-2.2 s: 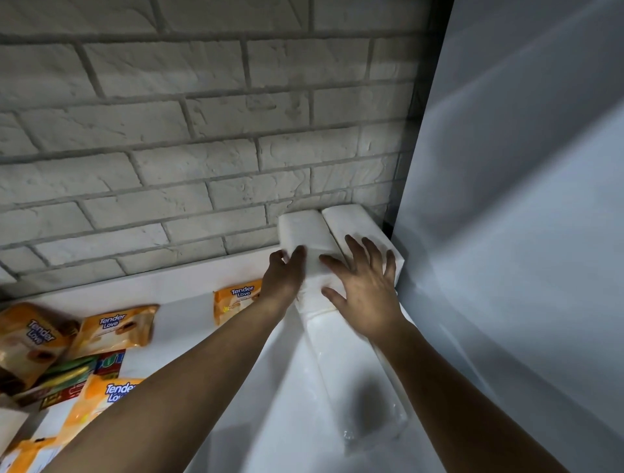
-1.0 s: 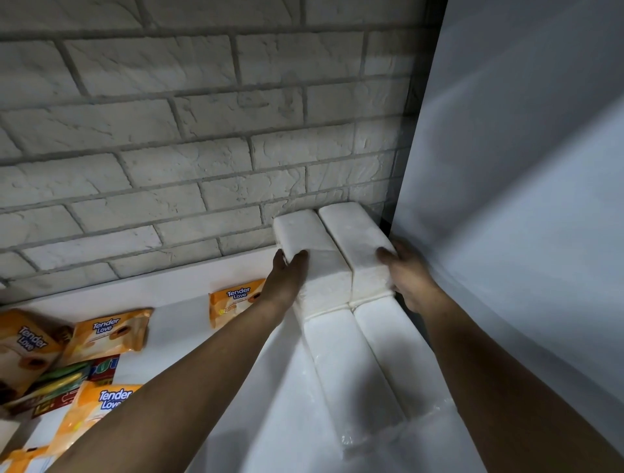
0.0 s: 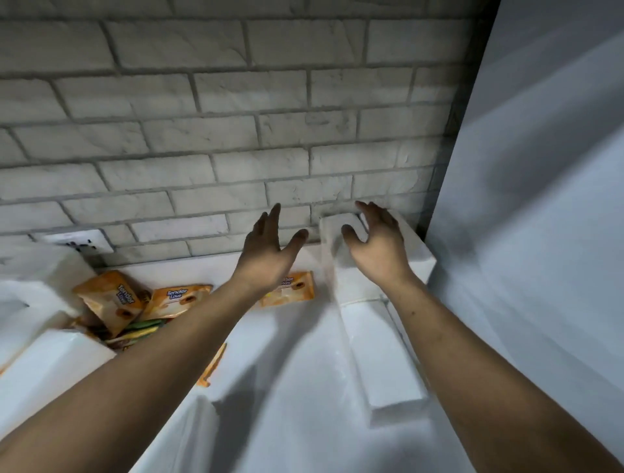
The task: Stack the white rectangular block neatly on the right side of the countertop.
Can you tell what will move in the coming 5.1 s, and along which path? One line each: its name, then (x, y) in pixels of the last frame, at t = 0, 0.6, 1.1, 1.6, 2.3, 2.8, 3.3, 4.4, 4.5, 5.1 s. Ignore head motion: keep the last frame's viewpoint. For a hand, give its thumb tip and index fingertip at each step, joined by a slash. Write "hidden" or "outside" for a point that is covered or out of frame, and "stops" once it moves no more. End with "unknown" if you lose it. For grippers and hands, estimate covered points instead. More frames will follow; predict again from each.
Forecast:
white wrapped tissue block: (47, 380) (47, 380) (47, 380) (73, 396) (73, 375) (111, 308) (251, 319) (429, 320) stops
left hand: (303, 229)/(276, 202) (65, 288)/(51, 250) outside outside outside (25, 316)/(37, 294) (218, 326)/(215, 301) (422, 321)/(423, 332) (422, 318)/(422, 329) (433, 321)/(432, 320)
right hand: (345, 227)/(357, 207) (100, 291)/(131, 243) outside/(41, 307) (14, 368)/(86, 321) (12, 335)/(74, 324) (69, 301)/(84, 285) (239, 314)/(239, 294) (454, 307)/(445, 304) stops

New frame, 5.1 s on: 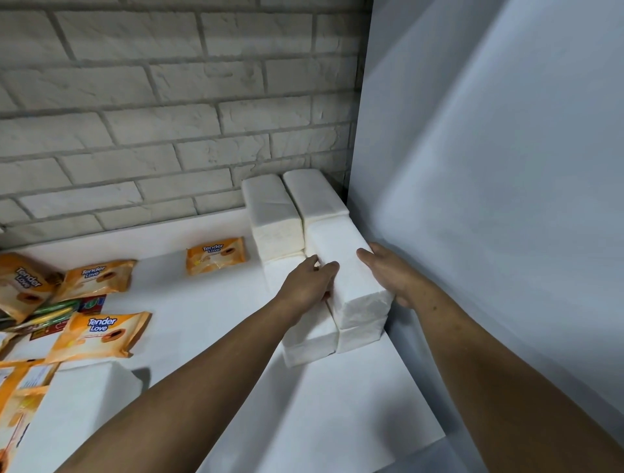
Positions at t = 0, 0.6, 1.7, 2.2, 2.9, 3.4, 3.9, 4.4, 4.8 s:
white wrapped tissue block: (347, 270) (334, 270) (348, 264) stops
white wrapped tissue block: (76, 412) (76, 412) (108, 446) (232, 434) (373, 418) (386, 389) (394, 398) (393, 384) (386, 381)
left hand: (337, 263)/(339, 264) (264, 261)/(249, 244) (70, 412)/(71, 380) (173, 431)/(178, 379) (348, 415)/(345, 398) (374, 379)/(355, 350) (367, 380)/(367, 352) (384, 391)/(356, 362) (378, 385)/(348, 352)
right hand: (359, 250)/(354, 249) (317, 233)/(326, 213) (81, 425)/(106, 395) (202, 404)/(228, 374) (373, 378)/(371, 363) (393, 353)/(390, 344) (368, 366)/(388, 334) (399, 344)/(390, 353) (394, 336)/(388, 339)

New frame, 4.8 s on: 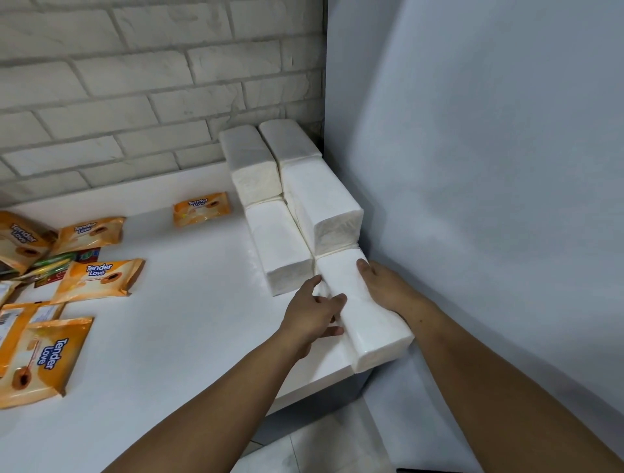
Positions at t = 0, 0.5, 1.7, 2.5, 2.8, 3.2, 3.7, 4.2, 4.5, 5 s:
white wrapped tissue block: (363, 308) (361, 307) (373, 293) stops
white wrapped tissue block: outside outside outside outside outside outside (13, 335) (194, 316) (254, 322) (274, 330)
left hand: (345, 294)/(322, 274) (340, 295)/(325, 275) (213, 269)/(210, 259) outside outside outside outside (137, 311)/(118, 288) (221, 314)/(206, 281) (257, 320)/(246, 276)
right hand: (362, 257)/(359, 264) (361, 254)/(362, 269) (291, 244)/(288, 248) outside outside outside outside/(21, 307) (192, 313)/(222, 301) (267, 329)/(289, 302) (247, 354)/(256, 304)

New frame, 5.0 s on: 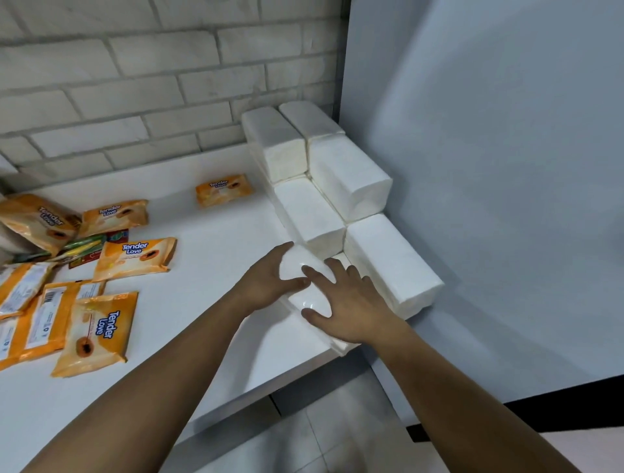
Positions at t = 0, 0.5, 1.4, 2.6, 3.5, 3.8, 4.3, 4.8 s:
white wrapped tissue block: (317, 293) (318, 302) (347, 279) (351, 280) (333, 283) stops
left hand: (309, 280)/(290, 243) (313, 279)/(282, 264) (342, 254)/(303, 246) (333, 253)/(296, 244) outside outside outside outside
right hand: (306, 307)/(307, 265) (305, 315)/(319, 268) (348, 302)/(353, 265) (375, 248)/(388, 225) (39, 236)/(53, 203) outside outside outside

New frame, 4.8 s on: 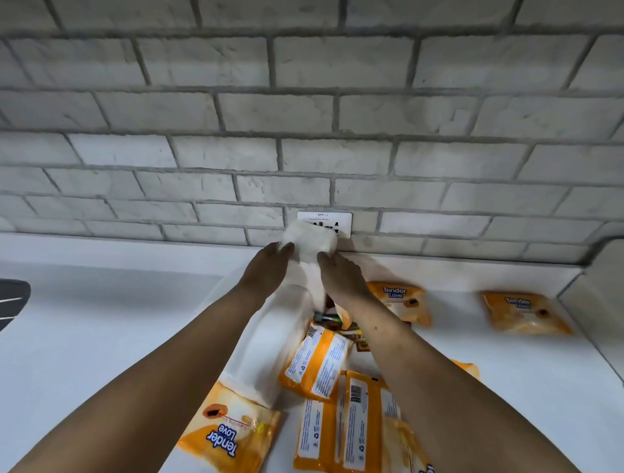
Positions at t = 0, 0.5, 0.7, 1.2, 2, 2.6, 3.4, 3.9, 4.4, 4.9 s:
white wrapped tissue block: (307, 252) (303, 250) (294, 253) (283, 263) (521, 347) outside outside outside outside outside
left hand: (291, 244)/(296, 259) (293, 250)/(288, 250) (318, 252)/(271, 225) (268, 243)/(220, 224) (494, 286)/(483, 299) outside outside outside outside outside
right hand: (324, 255)/(320, 271) (321, 263)/(316, 245) (318, 273)/(316, 251) (340, 284)/(327, 259) (608, 351)/(578, 344) outside outside outside outside outside

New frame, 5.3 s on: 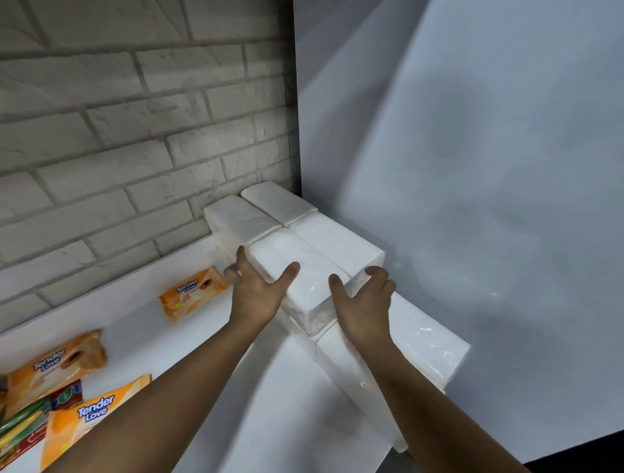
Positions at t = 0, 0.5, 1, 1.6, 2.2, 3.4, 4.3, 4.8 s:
white wrapped tissue block: outside outside outside outside outside outside outside (30, 454)
left hand: (297, 266)/(245, 248) (309, 259)/(264, 249) (310, 255)/(263, 247) (274, 247)/(221, 246) (7, 366)/outside outside outside outside
right hand: (332, 277)/(366, 270) (340, 260)/(379, 257) (345, 255)/(381, 251) (334, 247)/(358, 223) (81, 332)/(117, 276) outside outside outside

